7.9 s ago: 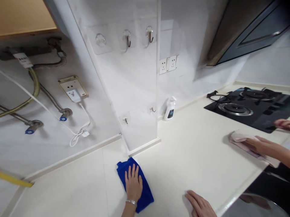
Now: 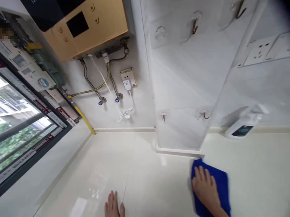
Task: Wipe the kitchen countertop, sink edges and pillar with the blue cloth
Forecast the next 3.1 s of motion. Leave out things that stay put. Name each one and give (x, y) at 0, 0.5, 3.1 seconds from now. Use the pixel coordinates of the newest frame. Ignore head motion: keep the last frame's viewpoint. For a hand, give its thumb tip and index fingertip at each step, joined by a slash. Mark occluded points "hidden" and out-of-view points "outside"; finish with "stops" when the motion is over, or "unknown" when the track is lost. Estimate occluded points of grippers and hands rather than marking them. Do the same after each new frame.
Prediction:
blue cloth: (211, 187) (162, 187) (149, 143)
right hand: (193, 179)/(195, 166) (165, 205)/(155, 190) outside/(197, 209)

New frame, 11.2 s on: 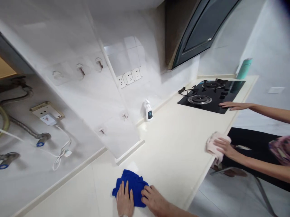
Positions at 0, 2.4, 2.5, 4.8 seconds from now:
blue cloth: (131, 187) (171, 170) (172, 172) (170, 178)
right hand: (146, 202)/(144, 201) (169, 177)/(162, 165) (170, 177)/(163, 164) (168, 188)/(161, 173)

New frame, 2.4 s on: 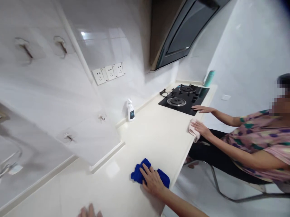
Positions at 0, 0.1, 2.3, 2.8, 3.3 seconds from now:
blue cloth: (150, 174) (150, 175) (148, 183) (170, 158) (137, 180)
right hand: (147, 182)/(141, 169) (147, 181)/(142, 169) (145, 194)/(139, 179) (164, 160)/(165, 152) (132, 177)/(129, 167)

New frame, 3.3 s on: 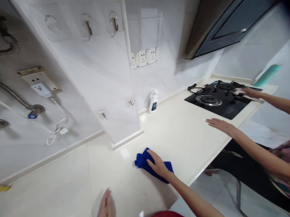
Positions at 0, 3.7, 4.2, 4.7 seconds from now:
blue cloth: (153, 165) (144, 124) (143, 122) (156, 158)
right hand: (148, 161)/(146, 151) (143, 126)/(140, 123) (141, 125)/(139, 121) (150, 166)/(146, 157)

